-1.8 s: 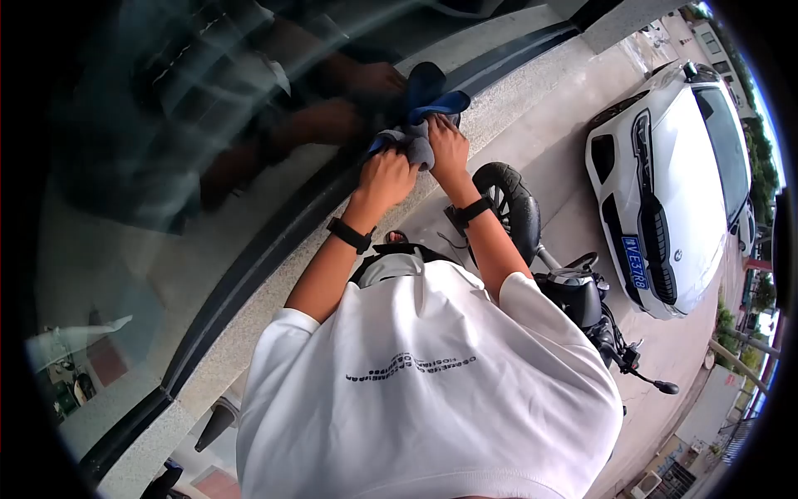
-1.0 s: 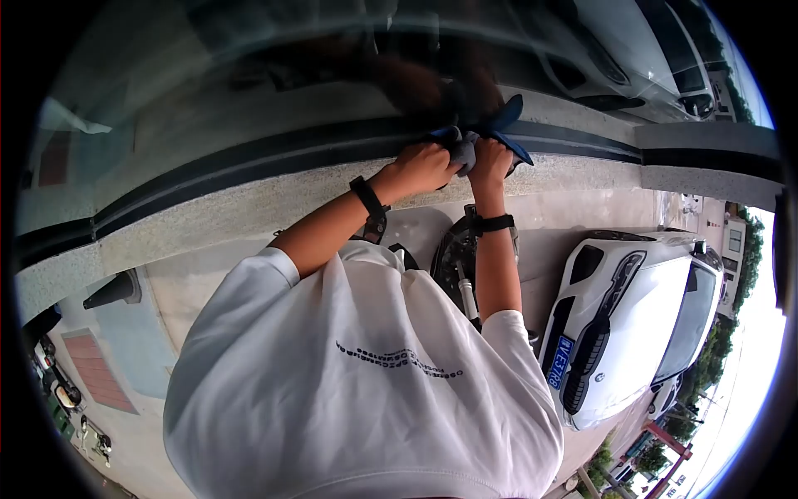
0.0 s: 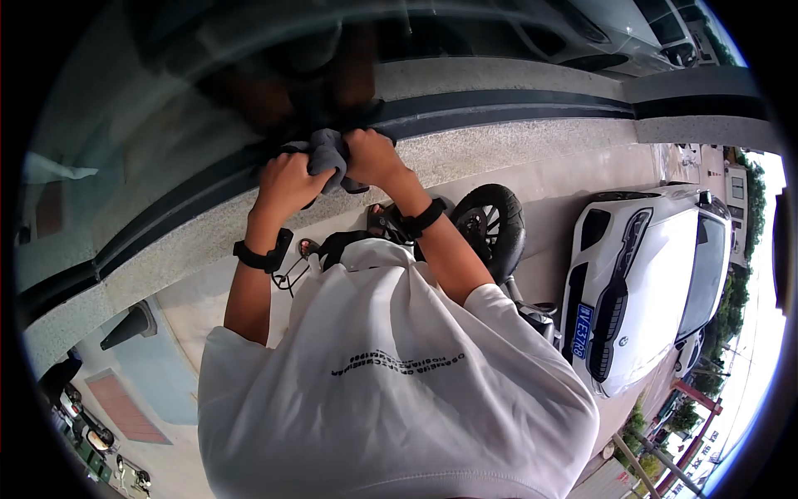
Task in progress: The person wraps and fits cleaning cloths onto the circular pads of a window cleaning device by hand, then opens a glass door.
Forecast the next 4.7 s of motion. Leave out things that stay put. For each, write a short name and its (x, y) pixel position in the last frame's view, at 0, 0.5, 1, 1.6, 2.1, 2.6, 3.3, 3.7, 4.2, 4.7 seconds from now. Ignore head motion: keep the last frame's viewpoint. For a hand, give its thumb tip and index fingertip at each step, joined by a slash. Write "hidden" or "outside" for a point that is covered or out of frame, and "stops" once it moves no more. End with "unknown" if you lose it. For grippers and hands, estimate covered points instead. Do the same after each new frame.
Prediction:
grey and blue microfiber cloth: (328, 155) (473, 126) (365, 138) (218, 195) (167, 223) (159, 234) (130, 253) (113, 271) (151, 246) (187, 230)
left hand: (330, 170)/(309, 169) (478, 140)/(453, 136) (362, 148)/(348, 150) (205, 201)/(206, 208) (160, 234)/(161, 236) (164, 242)/(151, 240) (134, 267)/(121, 263) (109, 278)/(102, 276) (163, 251)/(155, 243) (171, 231)/(173, 231)
right hand: (341, 163)/(351, 154) (469, 139)/(474, 128) (373, 164)/(381, 151) (246, 202)/(244, 198) (192, 234)/(190, 228) (189, 228)/(177, 229) (164, 251)/(145, 243) (128, 270)/(120, 265) (146, 250)/(143, 240) (194, 266)/(203, 250)

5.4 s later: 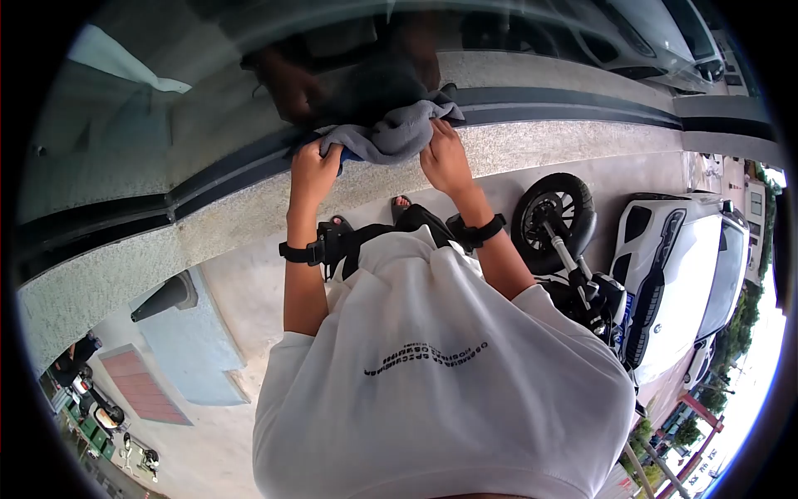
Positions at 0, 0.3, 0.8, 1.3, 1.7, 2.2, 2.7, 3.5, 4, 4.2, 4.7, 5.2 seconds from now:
grey and blue microfiber cloth: (389, 137) (421, 123) (471, 117) (369, 137) (365, 141) (447, 126) (333, 152) (421, 122) (523, 113) (521, 114) (503, 116) (455, 116)
left hand: (342, 137)/(336, 145) (376, 134)/(363, 130) (424, 139)/(418, 123) (312, 155)/(295, 153) (346, 167)/(337, 140) (421, 154)/(441, 123) (314, 180)/(313, 149) (392, 152)/(375, 124) (480, 136)/(500, 111) (476, 138)/(496, 114) (453, 139)/(465, 127) (377, 149)/(373, 138)
right hand: (422, 141)/(422, 129) (466, 129)/(466, 114) (510, 120)/(521, 111) (404, 139)/(413, 129) (395, 147)/(402, 138) (463, 126)/(470, 111) (356, 158)/(349, 148) (472, 133)/(471, 125) (544, 131)/(555, 118) (541, 131)/(552, 118) (539, 130)/(545, 120) (497, 127)/(508, 116)

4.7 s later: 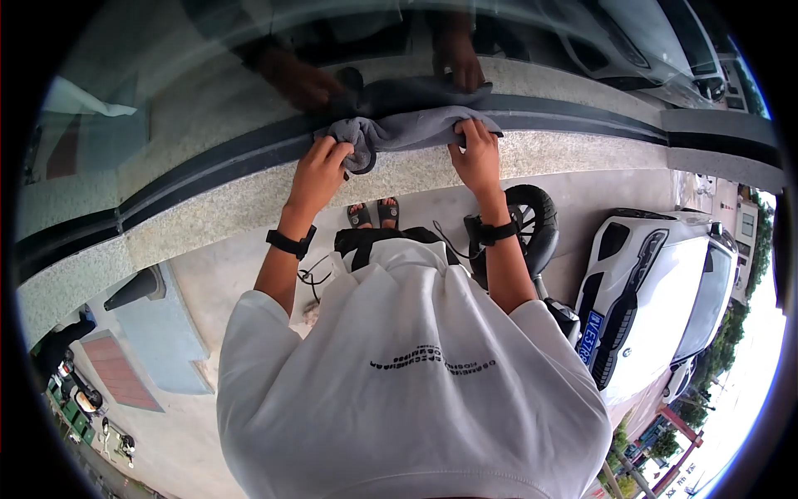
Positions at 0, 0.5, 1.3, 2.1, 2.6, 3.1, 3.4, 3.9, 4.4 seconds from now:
grey and blue microfiber cloth: (401, 131) (340, 136) (452, 127) (551, 131) (513, 126) (381, 148) (349, 159) (414, 135) (526, 129)
left hand: (340, 161)/(349, 147) (265, 175)/(257, 165) (393, 148)/(375, 140) (536, 147)/(535, 126) (497, 152)/(498, 134) (362, 146)/(361, 137) (347, 163)/(334, 138) (425, 158)/(402, 123) (523, 145)/(518, 121)
right hand: (454, 143)/(459, 131) (393, 143)/(405, 130) (493, 132)/(499, 121) (555, 144)/(555, 125) (510, 158)/(520, 127) (393, 149)/(396, 134) (363, 153)/(354, 141) (427, 138)/(405, 125) (534, 135)/(527, 118)

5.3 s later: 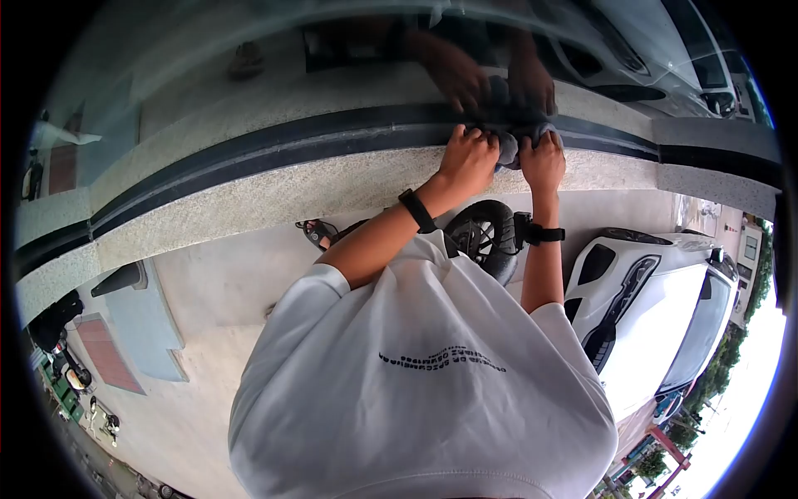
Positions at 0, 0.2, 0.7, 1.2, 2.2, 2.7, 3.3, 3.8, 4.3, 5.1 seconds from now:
grey and blue microfiber cloth: (509, 145) (481, 144) (312, 160) (184, 197) (357, 148) (491, 147) (395, 148) (404, 138) (400, 142) (383, 109)
left hand: (488, 159)/(489, 147) (454, 159)/(452, 148) (289, 177)/(280, 159) (179, 209)/(173, 195) (341, 156)/(335, 152) (476, 157)/(463, 152) (372, 150)/(365, 151) (371, 135)/(383, 137) (379, 137)/(386, 129) (374, 160)/(351, 105)
right hand: (529, 137)/(537, 139) (499, 139)/(512, 135) (330, 163)/(347, 153) (191, 212)/(193, 196) (365, 167)/(368, 158) (507, 149)/(510, 136) (428, 146)/(442, 135) (451, 106)/(443, 122) (437, 120)/(443, 140) (395, 113)/(397, 79)

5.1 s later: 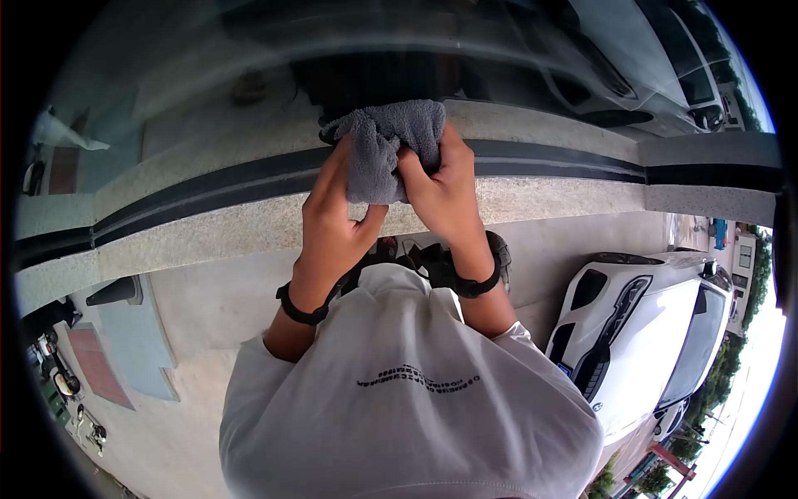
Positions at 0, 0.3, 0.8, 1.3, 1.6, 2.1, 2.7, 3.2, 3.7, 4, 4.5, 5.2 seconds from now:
grey and blue microfiber cloth: (389, 146) (374, 165) (379, 152) (380, 148) (378, 153) (374, 152) (371, 135) (279, 141) (332, 183) (348, 135) (390, 155) (382, 149)
left hand: (380, 191)/(362, 142) (374, 202)/(364, 168) (367, 211)/(350, 172) (376, 198)/(365, 157) (367, 183)/(352, 143) (365, 174)/(347, 130) (346, 171)/(326, 115) (268, 176)/(256, 131) (323, 196)/(316, 177) (343, 174)/(315, 132) (376, 184)/(368, 142) (362, 174)/(363, 129)
right hand: (400, 150)/(402, 120) (384, 172)/(389, 154) (412, 111)/(427, 146) (409, 95)/(424, 132) (405, 101)/(420, 136) (394, 123)/(406, 142) (382, 123)/(394, 123) (293, 158)/(293, 119) (336, 205)/(353, 195) (354, 189)/(380, 132) (399, 184)/(416, 148) (368, 181)/(386, 133)

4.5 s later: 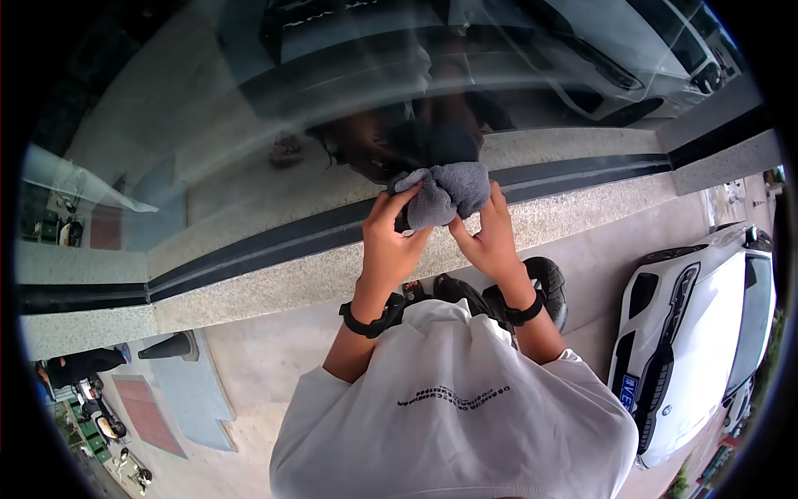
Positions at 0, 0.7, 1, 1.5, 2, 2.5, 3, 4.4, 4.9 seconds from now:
grey and blue microfiber cloth: (439, 193) (433, 188) (404, 220) (461, 204) (556, 189) (578, 187) (507, 199) (462, 194) (576, 133)
left hand: (431, 221)/(419, 184) (418, 213)/(414, 173) (393, 245)/(383, 220) (452, 230)/(441, 207) (544, 208)/(538, 195) (568, 206)/(563, 191) (499, 218)/(488, 201) (469, 211)/(437, 191) (575, 161)/(568, 113)
right hand: (452, 218)/(461, 183) (425, 218)/(434, 173) (406, 250)/(412, 221) (463, 234)/(472, 207) (548, 216)/(557, 188) (568, 211)/(576, 188) (498, 222)/(510, 200) (493, 229)/(485, 200) (583, 179)/(591, 133)

